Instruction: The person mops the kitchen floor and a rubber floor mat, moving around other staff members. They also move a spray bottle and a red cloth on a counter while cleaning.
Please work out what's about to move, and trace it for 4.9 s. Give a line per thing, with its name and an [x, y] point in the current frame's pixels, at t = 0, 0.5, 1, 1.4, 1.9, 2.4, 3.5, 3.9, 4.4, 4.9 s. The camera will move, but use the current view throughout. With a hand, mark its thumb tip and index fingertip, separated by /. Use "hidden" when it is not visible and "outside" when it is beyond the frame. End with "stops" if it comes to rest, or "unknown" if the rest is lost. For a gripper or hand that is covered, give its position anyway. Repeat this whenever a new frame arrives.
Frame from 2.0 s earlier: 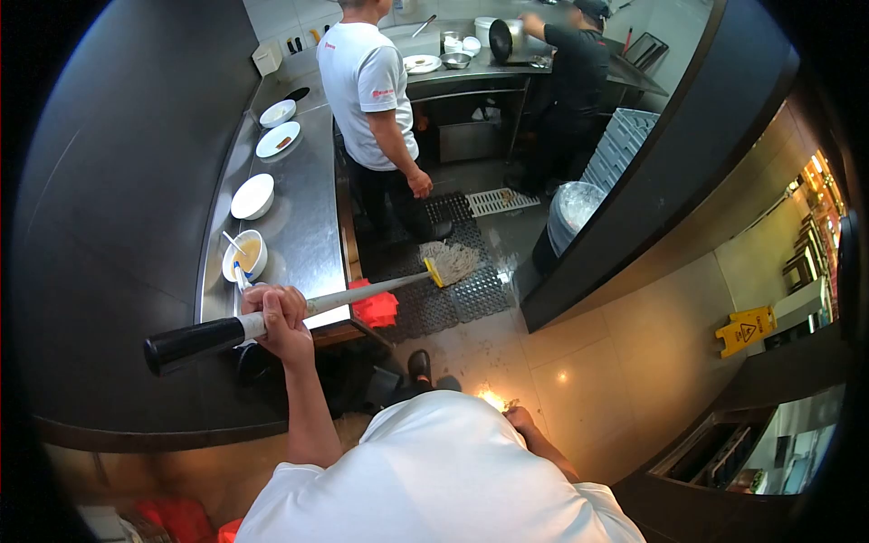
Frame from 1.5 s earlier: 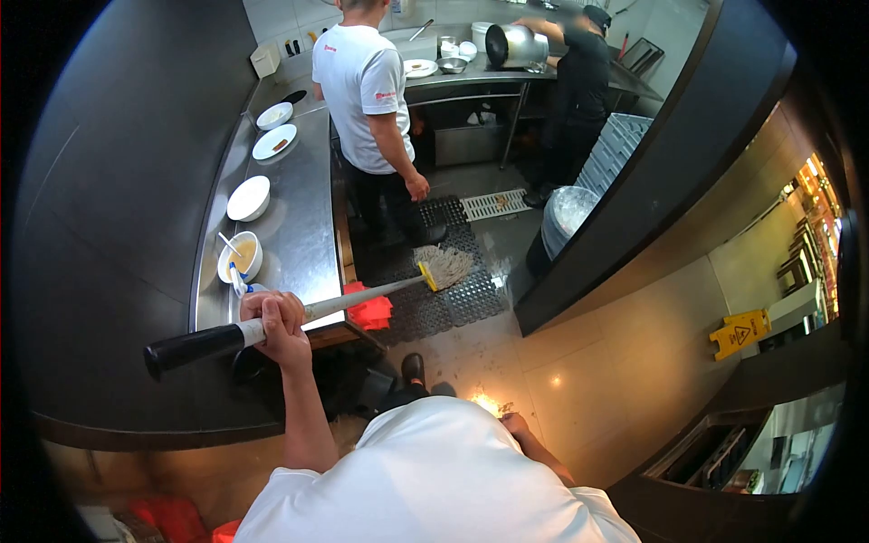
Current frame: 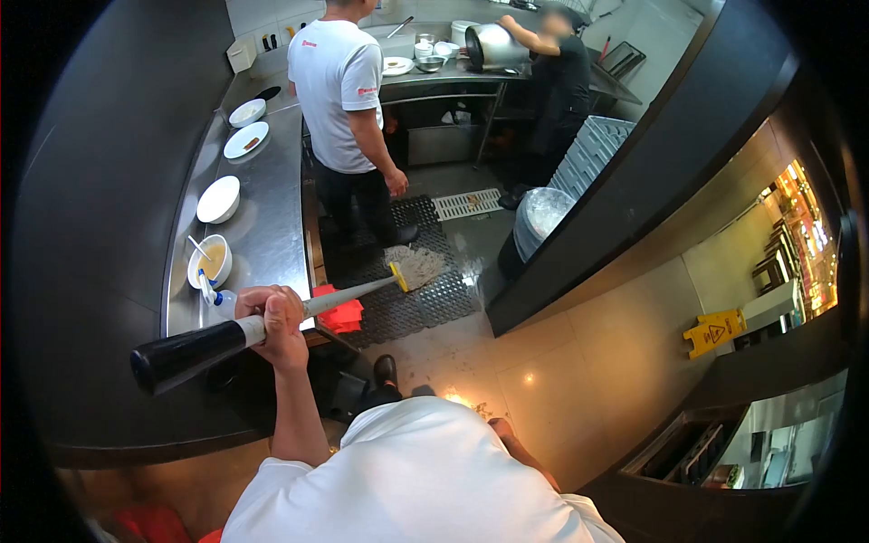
string mop with grey handle: [337, 297] [348, 289] [311, 276] [297, 361] [333, 350] [505, 388] [332, 390] [286, 383] [292, 385] [301, 382]
left hand: [274, 297]/[275, 302] [289, 290]/[288, 292] [265, 225]/[267, 235] [245, 331]/[256, 338] [297, 314]/[305, 323] [508, 373]/[505, 369] [298, 372]/[314, 359] unknown
right hand: [484, 434]/[484, 430] [484, 431]/[487, 429] [475, 425]/[478, 427] [480, 435]/[483, 439] [476, 418]/[475, 424] [686, 493]/[654, 502] outside outside outside outside

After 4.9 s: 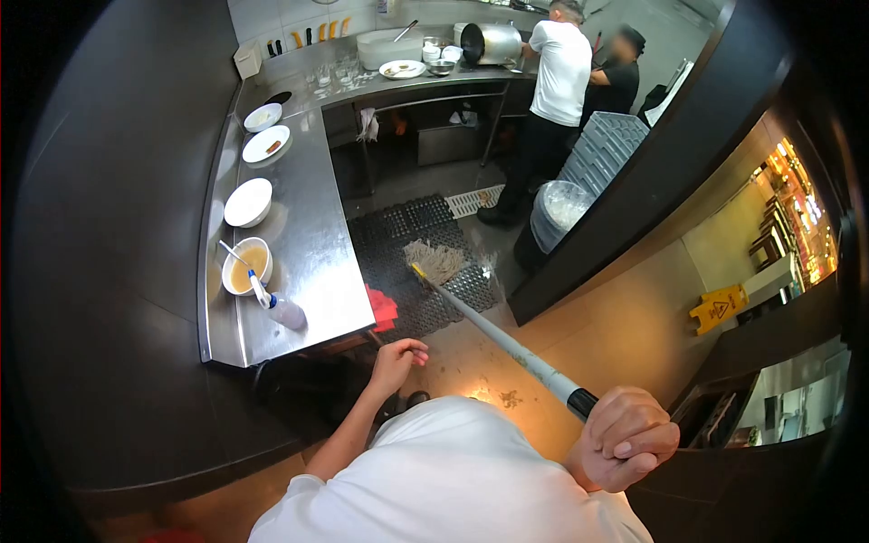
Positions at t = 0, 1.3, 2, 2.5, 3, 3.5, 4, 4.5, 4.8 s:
string mop with grey handle: [500, 337] [507, 327] [496, 336] [490, 342] [513, 354] [594, 365] [599, 369] [566, 350] [533, 346]
left hand: [410, 355]/[424, 349] [379, 413]/[382, 416] [386, 409]/[387, 411] [385, 408]/[388, 411] [385, 408]/[388, 411] [386, 408]/[388, 411] [395, 398]/[399, 401] [391, 401]/[393, 404] [389, 402]/[391, 405]
right hand: [642, 468]/[625, 444] [659, 458]/[641, 434] [650, 471]/[632, 446] [645, 475]/[629, 450] [643, 480]/[626, 456] [637, 472]/[632, 460] [648, 467]/[640, 461] [656, 468]/[642, 453] [651, 473]/[637, 449]

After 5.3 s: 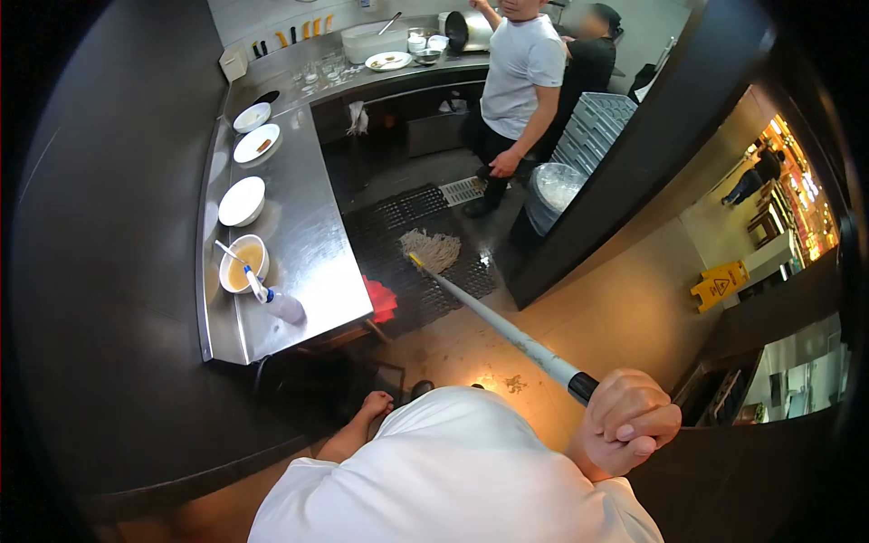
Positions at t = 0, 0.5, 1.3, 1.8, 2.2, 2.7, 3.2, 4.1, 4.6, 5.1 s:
string mop with grey handle: [497, 322] [355, 323] [259, 302] [275, 219] [287, 180] [324, 141] [321, 164] [477, 115] [531, 152] [530, 155]
clear spray bottle with blue and white nozzle: [280, 304] [280, 304] [280, 304] [277, 306] [273, 305] [242, 323] stops
left hand: [390, 397]/[393, 399] [382, 405]/[385, 407] [352, 406]/[357, 405] [289, 326]/[260, 322] [264, 292]/[251, 292] [251, 314]/[222, 328] [254, 310]/[231, 328] [260, 312]/[238, 329] [268, 319]/[246, 329] [268, 320]/[247, 329]
right hand: [642, 454]/[627, 426] [517, 410]/[491, 377] [207, 164]/[226, 182] [214, 67]/[214, 72] [237, 25]/[239, 34] outside [362, 6]/[349, 17] [631, 68]/[606, 65] [690, 145]/[672, 136] [691, 150]/[679, 144]

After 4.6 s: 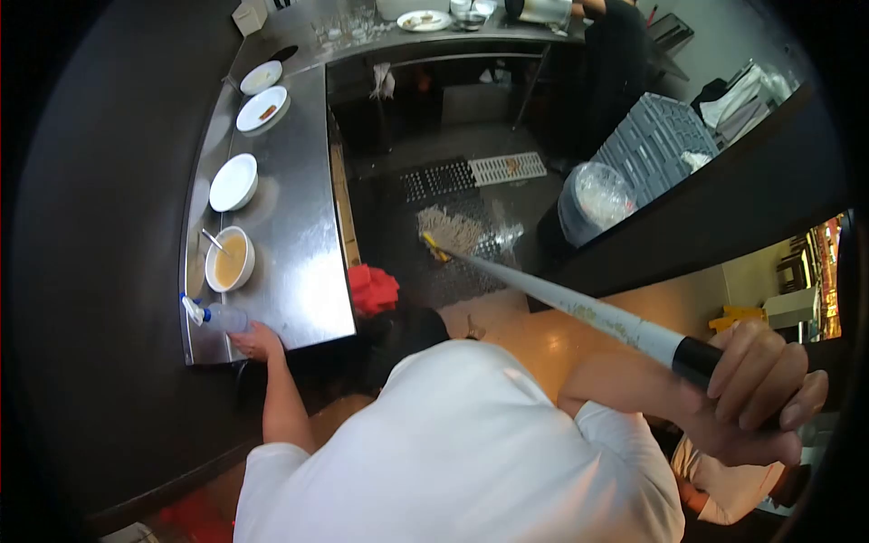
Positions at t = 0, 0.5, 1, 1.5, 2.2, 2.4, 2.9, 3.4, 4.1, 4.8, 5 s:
string mop with grey handle: [559, 297] [561, 282] [570, 268] [573, 253] [570, 267] [568, 250] [566, 258] [563, 262] [557, 259] [559, 249] [560, 248]
right hand: [780, 465]/[779, 417] [778, 460]/[780, 412] [798, 423]/[793, 387] [809, 389]/[800, 365] [798, 394]/[791, 377] [808, 384]/[801, 361] [805, 402]/[796, 377] [801, 408]/[790, 385] [805, 416]/[807, 362] [813, 410]/[815, 356] [814, 406]/[816, 352]

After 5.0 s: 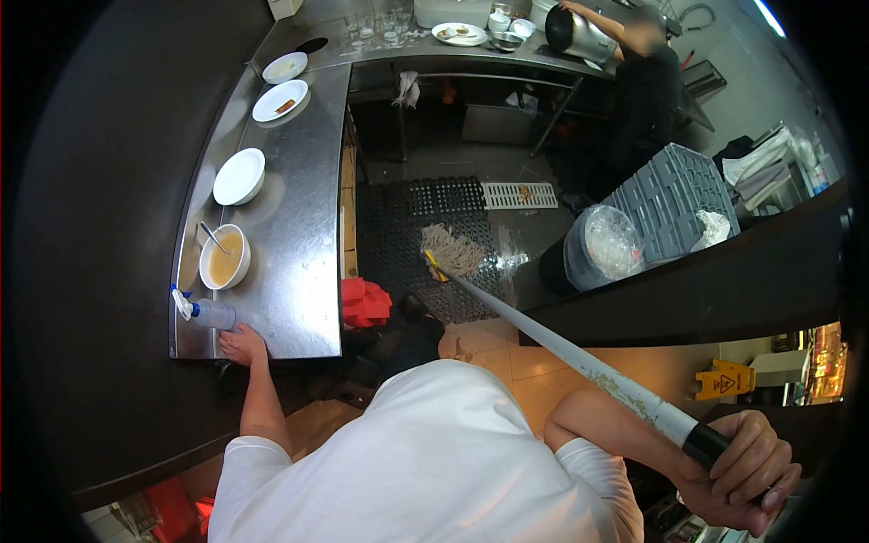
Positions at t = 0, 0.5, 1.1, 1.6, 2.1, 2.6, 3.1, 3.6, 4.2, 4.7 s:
string mop with grey handle: [561, 348] [559, 349] [545, 348] [537, 350] [549, 350] [555, 349] [571, 354] [574, 359] stops

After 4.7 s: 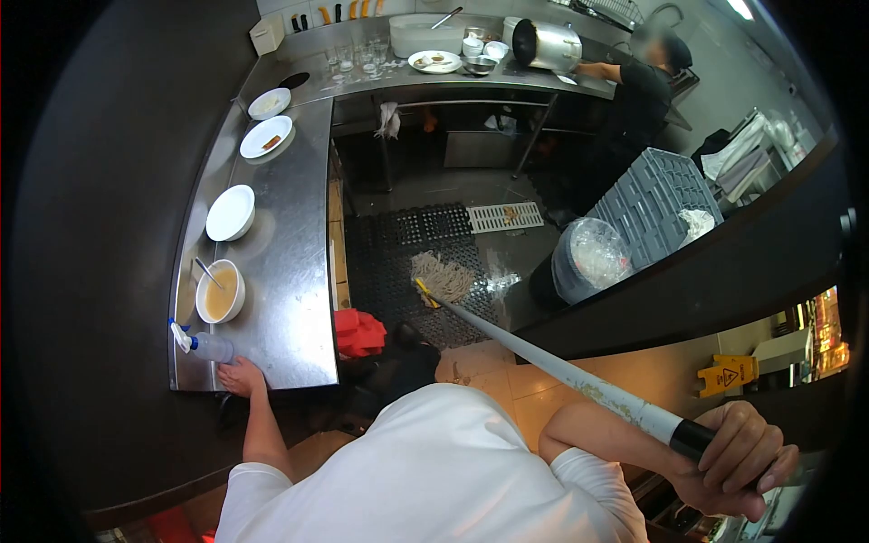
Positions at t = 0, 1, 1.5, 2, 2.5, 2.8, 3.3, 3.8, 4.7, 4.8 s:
string mop with grey handle: [553, 365] [559, 363] [557, 360] [566, 358] [645, 377] [714, 385] [696, 363] [690, 349] [752, 357] [756, 350]
right hand: [754, 510]/[758, 481] [751, 507]/[756, 479] [758, 504]/[761, 477] [747, 513]/[761, 477] outside/[740, 517] unknown

